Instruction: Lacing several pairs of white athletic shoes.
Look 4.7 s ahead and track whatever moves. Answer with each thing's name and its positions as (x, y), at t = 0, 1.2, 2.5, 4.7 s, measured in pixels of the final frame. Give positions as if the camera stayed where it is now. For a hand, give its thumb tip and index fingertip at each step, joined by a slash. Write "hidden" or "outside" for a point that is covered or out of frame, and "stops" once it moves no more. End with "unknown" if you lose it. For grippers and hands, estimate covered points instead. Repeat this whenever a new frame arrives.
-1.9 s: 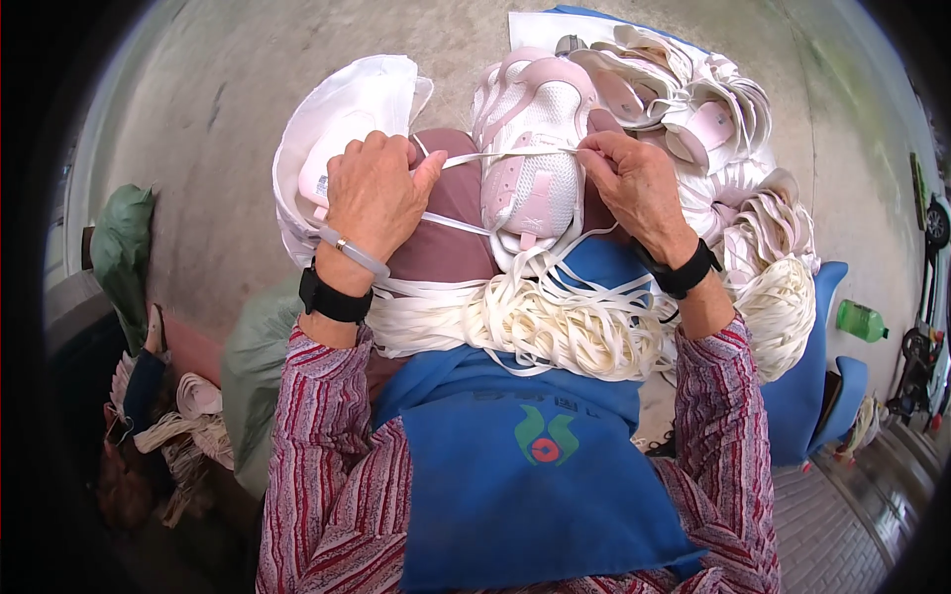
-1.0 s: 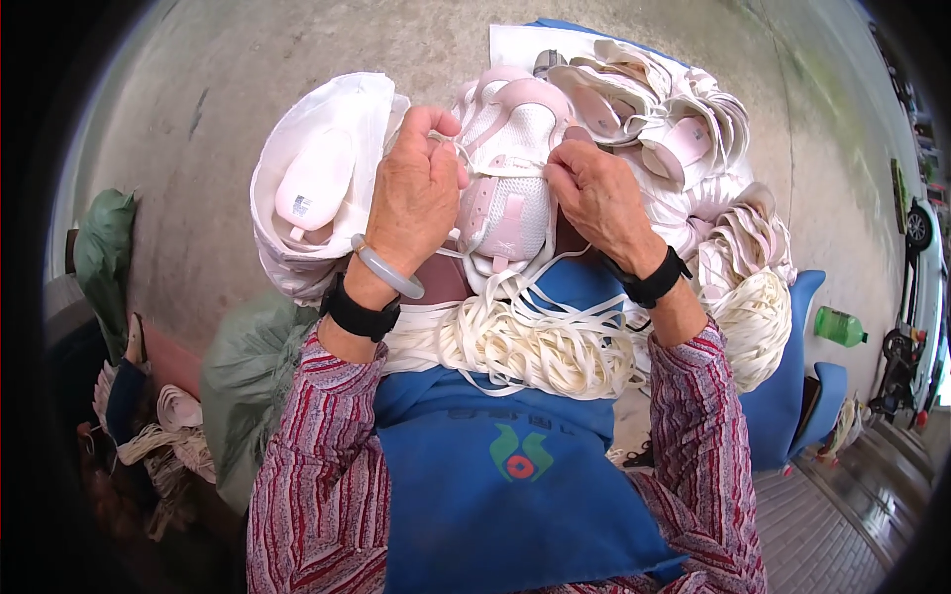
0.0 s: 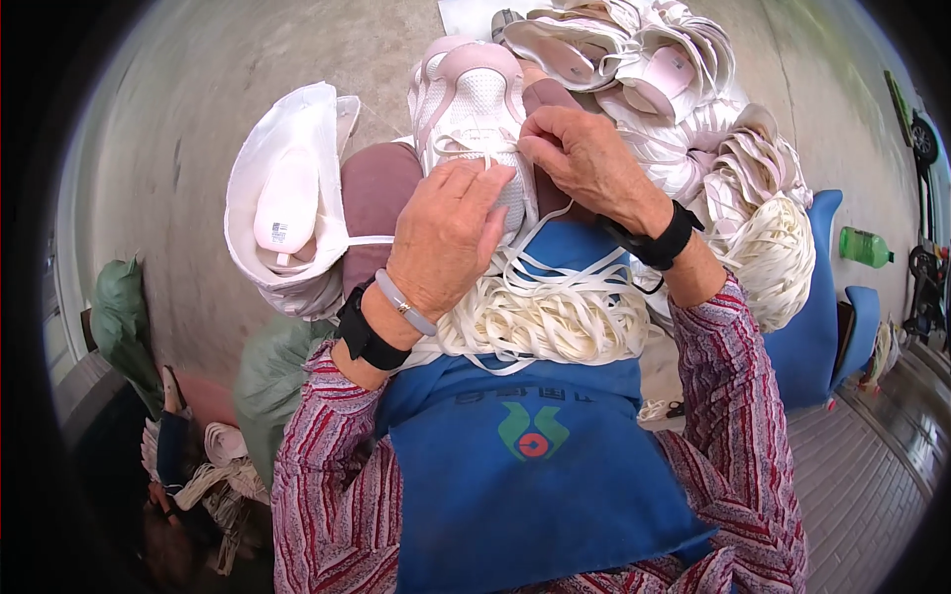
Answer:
flat white shoelace: (483, 151) (393, 207) (492, 131) (492, 128)
left hand: (491, 212)/(499, 171) (161, 225)/(168, 190) (480, 137)/(470, 126) (478, 129)/(472, 123)
right hand: (527, 149)/(529, 137) (533, 113)/(530, 107) (516, 131)/(520, 128) (511, 130)/(515, 121)

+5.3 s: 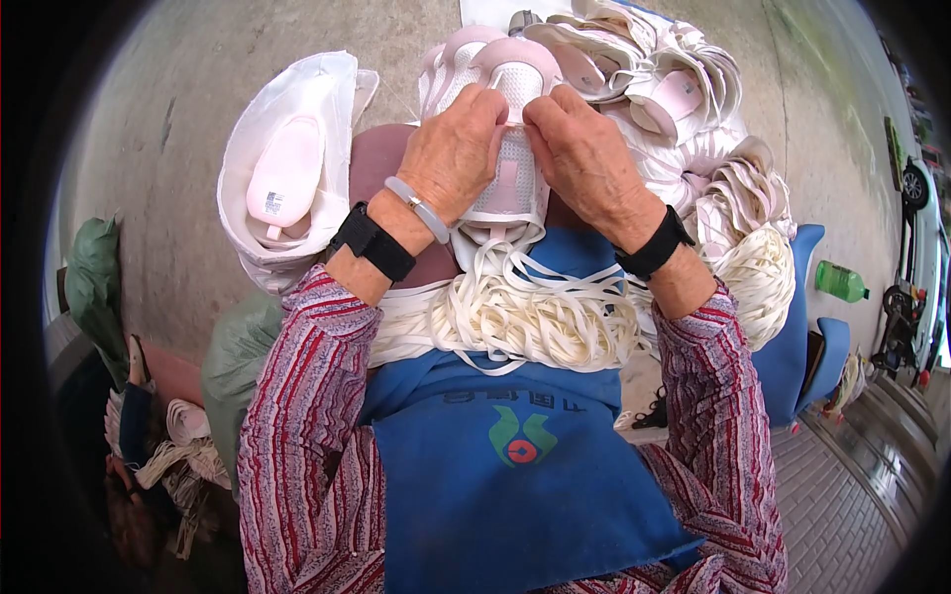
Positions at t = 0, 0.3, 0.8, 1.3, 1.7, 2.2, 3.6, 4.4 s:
flat white shoelace: (513, 126) (512, 126) (509, 126) (502, 127) (498, 127) (499, 129) (505, 125) (416, 221)
left hand: (501, 127)/(495, 117) (500, 127)/(494, 118) (495, 128)/(489, 116) (486, 133)/(476, 113) (475, 129)/(473, 113) (476, 130)/(473, 115) (486, 123)/(483, 118) (418, 101)/(424, 90)
right hand: (539, 133)/(538, 125) (534, 134)/(534, 124) (526, 131)/(527, 123) (521, 129)/(524, 126) (518, 128)/(518, 130) (517, 131)/(516, 126) (525, 128)/(530, 123) (458, 204)/(443, 195)

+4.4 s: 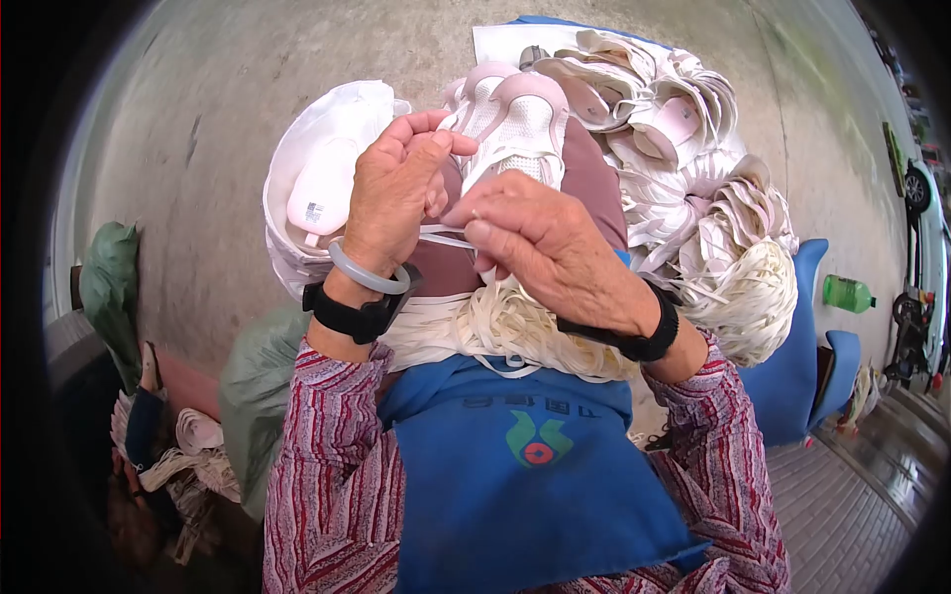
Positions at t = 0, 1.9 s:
white and pink shoe upper: (519, 157) (535, 178)
flat white shoelace: (443, 232) (326, 225)
right hand: (480, 215)/(467, 209) (586, 157)/(578, 149)

